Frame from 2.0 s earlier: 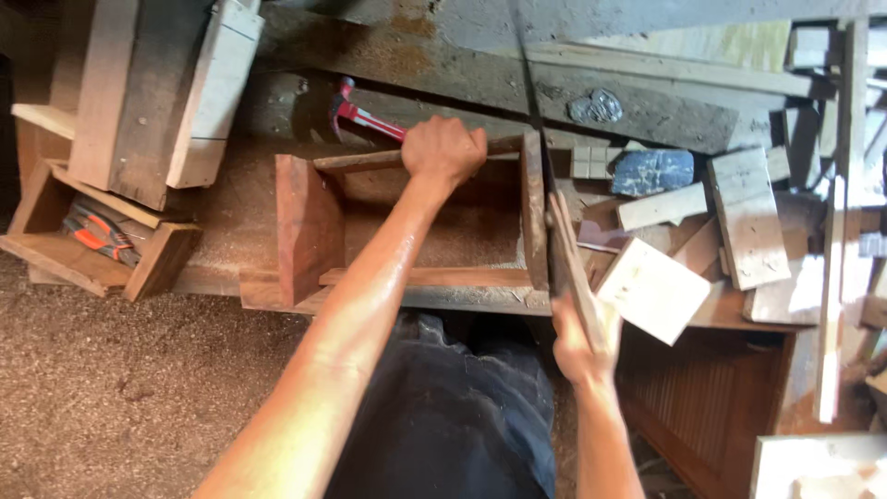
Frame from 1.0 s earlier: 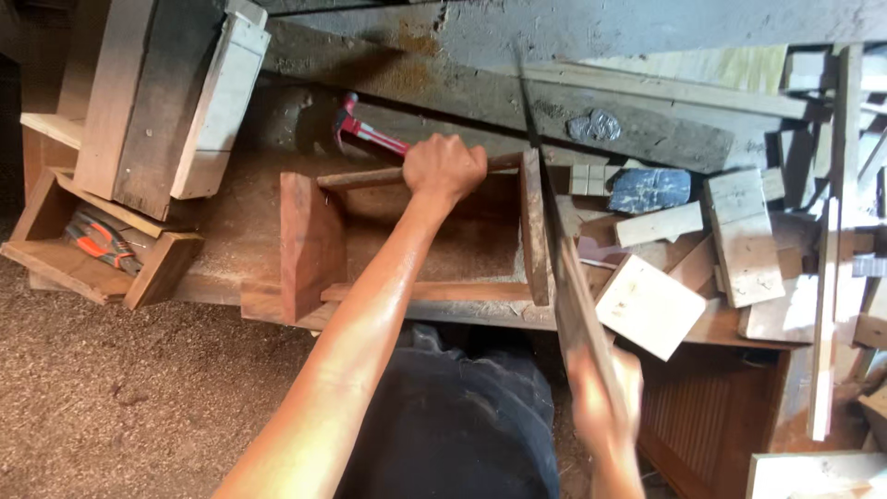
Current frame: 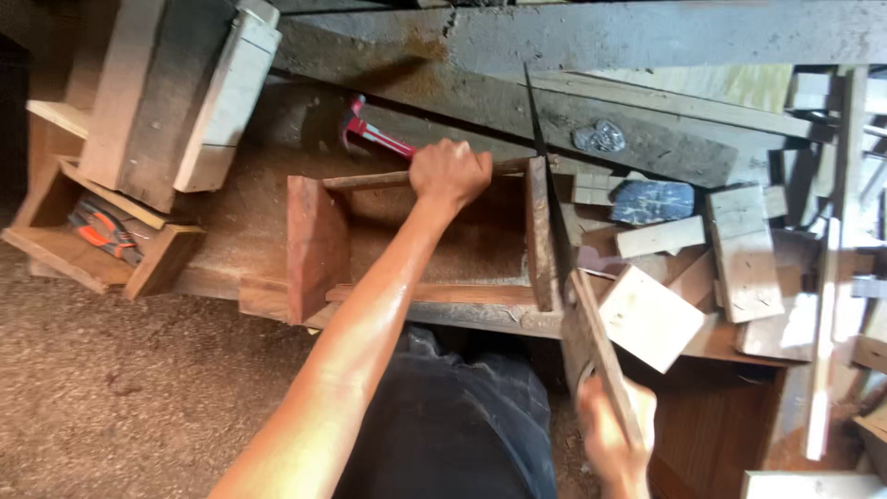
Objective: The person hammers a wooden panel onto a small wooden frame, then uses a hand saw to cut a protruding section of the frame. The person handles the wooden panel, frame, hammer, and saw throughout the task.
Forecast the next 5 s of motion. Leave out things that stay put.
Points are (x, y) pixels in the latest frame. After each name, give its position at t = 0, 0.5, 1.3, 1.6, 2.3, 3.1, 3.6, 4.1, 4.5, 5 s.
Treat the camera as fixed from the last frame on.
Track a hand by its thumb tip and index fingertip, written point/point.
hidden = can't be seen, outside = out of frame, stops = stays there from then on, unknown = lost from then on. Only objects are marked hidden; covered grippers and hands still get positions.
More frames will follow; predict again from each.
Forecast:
hand saw with wooden handle: (564, 263) (558, 220) (557, 258) (552, 208) (551, 235) (560, 260) (561, 245) (549, 215) (560, 253) (566, 266)
wooden toolbox frame with handle bar: (423, 241) (420, 235) (416, 237) (414, 238) (416, 235) (414, 231) (425, 241) (418, 242) (409, 250) (410, 259)
left hand: (479, 146)/(458, 163) (475, 150)/(456, 165) (473, 146)/(454, 163) (477, 149)/(457, 166) (475, 147)/(456, 163) (475, 148)/(457, 167) (476, 148)/(457, 165) (478, 196)/(469, 170) (460, 166)/(454, 171) (458, 172)/(452, 179)
right hand: (588, 369)/(579, 376) (582, 335)/(578, 349) (578, 368)/(570, 368) (570, 327)/(563, 343) (564, 344)/(563, 347) (577, 375)/(572, 378) (565, 360)/(562, 355) (561, 328)/(552, 338) (567, 366)/(570, 390) (573, 375)/(578, 387)

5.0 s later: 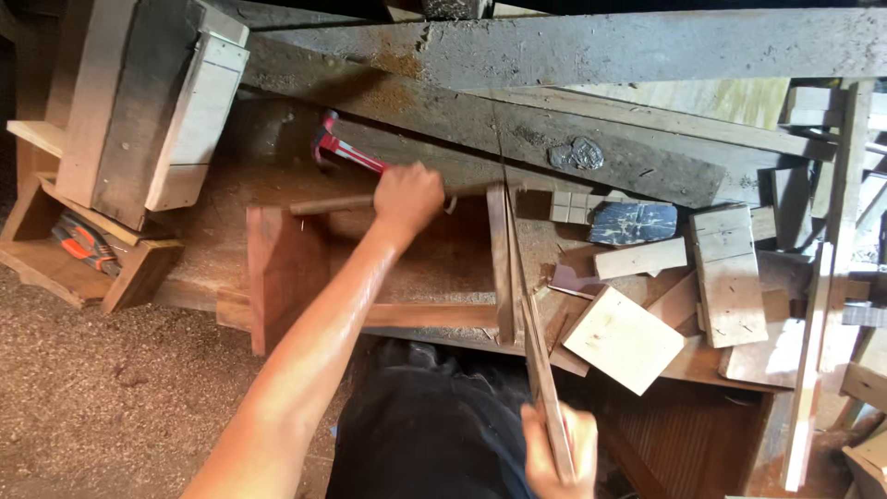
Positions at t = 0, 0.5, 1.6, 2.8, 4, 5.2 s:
hand saw with wooden handle: (525, 284) (526, 239) (519, 250) (531, 236) (532, 250) (538, 232)
wooden toolbox frame with handle bar: (384, 266) (377, 265) (384, 270) (406, 249) (419, 247) (422, 240)
left hand: (431, 179)/(427, 185) (428, 187)/(423, 193) (428, 187)/(422, 193) (438, 169)/(433, 175) (442, 161)/(441, 169) (446, 163)/(443, 166)
right hand: (526, 395)/(531, 406) (545, 355)/(552, 378) (523, 345)/(530, 366) (539, 364)/(541, 353) (589, 358)/(568, 371) (578, 343)/(562, 355)

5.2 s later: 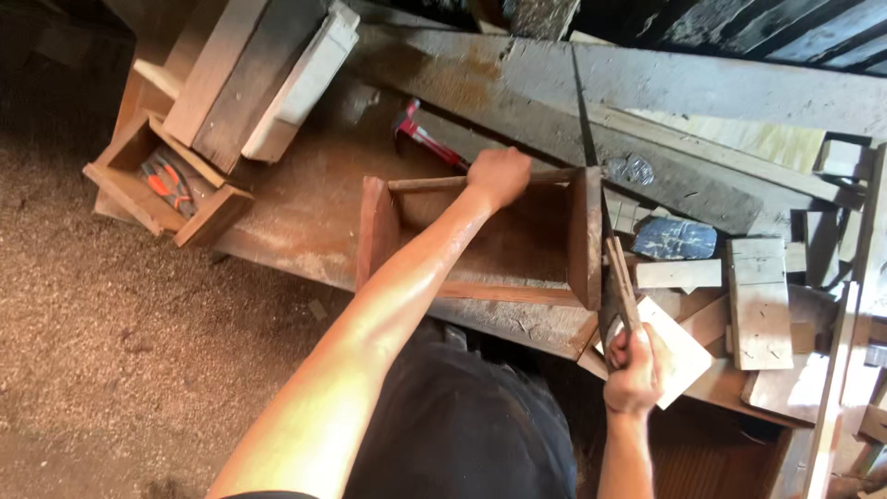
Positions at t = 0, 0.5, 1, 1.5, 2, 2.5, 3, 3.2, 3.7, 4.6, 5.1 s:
hand saw with wooden handle: (607, 233) (565, 219) (564, 208) (576, 214) (584, 273) (554, 244) (553, 251) (553, 229) (554, 227) (557, 223) (562, 237)
wooden toolbox frame with handle bar: (481, 241) (451, 210) (451, 211) (453, 216) (431, 215) (414, 213) (412, 213) (415, 213) (429, 218) (431, 236) (432, 238)
left hand: (517, 173)/(512, 176) (494, 169)/(476, 146) (513, 147)/(507, 127) (494, 116)/(493, 103) (545, 164)/(525, 134) (475, 109)/(473, 104) (496, 129)/(483, 137) (499, 134)/(489, 151) (503, 140)/(500, 146) (492, 156)/(473, 174) (492, 154)/(475, 170)
right hand: (639, 339)/(620, 351) (573, 322)/(559, 318) (585, 298)/(568, 309) (584, 312)/(570, 317) (566, 378)/(553, 372) (572, 362)/(569, 354) (577, 327)/(563, 345) (570, 286)/(563, 328) (579, 313)/(572, 355) (566, 325)/(565, 332) (580, 345)/(580, 334)

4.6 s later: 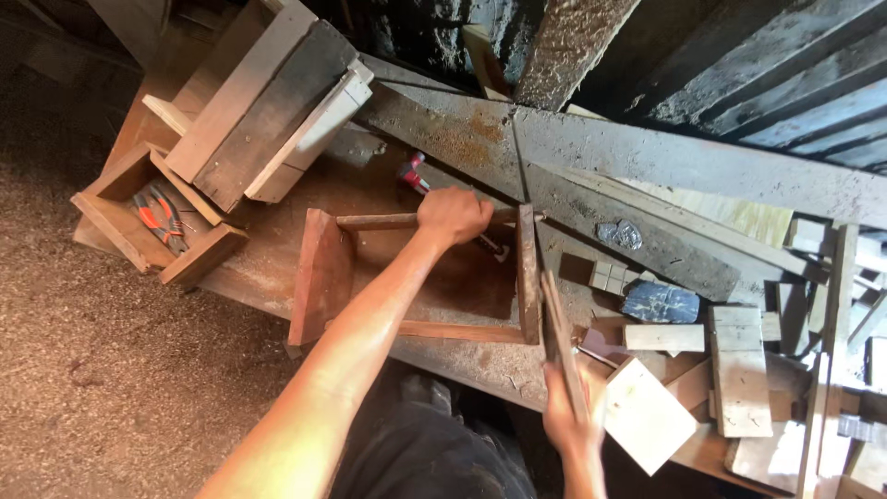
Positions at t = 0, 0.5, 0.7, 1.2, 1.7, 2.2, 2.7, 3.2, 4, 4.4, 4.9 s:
hand saw with wooden handle: (545, 274) (549, 289) (543, 280) (544, 266) (547, 266) (548, 266) (554, 278) (561, 311) (547, 277) (551, 285) (570, 323)
wooden toolbox frame with handle bar: (419, 277) (420, 279) (419, 277) (421, 276) (424, 281) (426, 277) (427, 280) stops
right hand: (551, 377)/(550, 384) (564, 399)/(564, 387) (550, 386)/(551, 385) (550, 368)/(551, 377) (555, 357)/(553, 364) (558, 363)/(558, 372) (565, 384)/(565, 390) (577, 383)/(581, 369) (559, 369)/(560, 373) (560, 375)/(562, 373) (578, 392)/(580, 377)

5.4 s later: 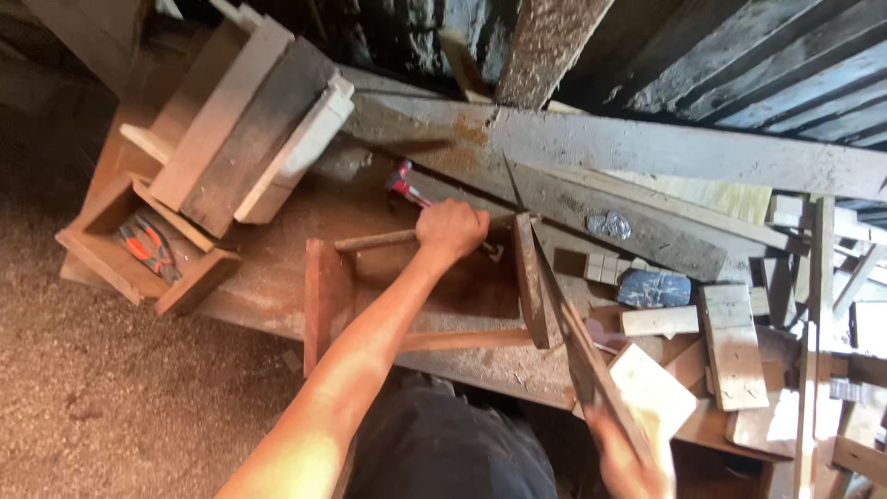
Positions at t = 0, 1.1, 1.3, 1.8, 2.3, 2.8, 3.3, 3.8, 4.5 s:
hand saw with wooden handle: (567, 312) (539, 251) (546, 267) (549, 269) (553, 276) (556, 278) (560, 313) (569, 332) (541, 252)
right hand: (583, 393)/(584, 376) (564, 344)/(562, 353) (575, 370)/(574, 373) (572, 367)/(574, 381) (572, 374)/(570, 378) (578, 378)/(576, 383) (576, 400)/(580, 393) (577, 387)/(577, 387) (567, 345)/(561, 358)

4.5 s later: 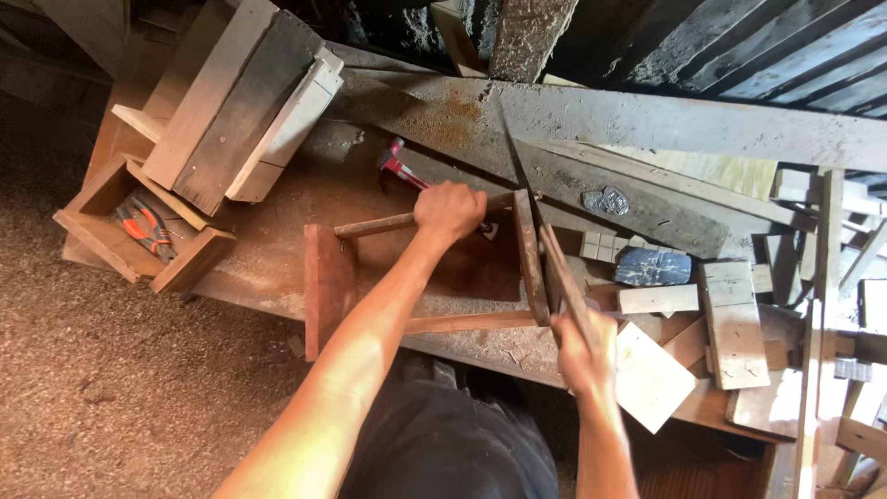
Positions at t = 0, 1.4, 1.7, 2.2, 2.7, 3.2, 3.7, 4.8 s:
hand saw with wooden handle: (542, 233) (545, 224) (566, 293) (564, 289) (546, 257) (546, 246) (543, 234) (557, 254)
right hand: (568, 328)/(562, 341) (559, 319)/(553, 322) (586, 388)/(580, 384) (575, 379)/(574, 373) (566, 352)/(566, 357) (565, 337)/(565, 340) (564, 328)/(563, 328) (580, 350)/(578, 351)

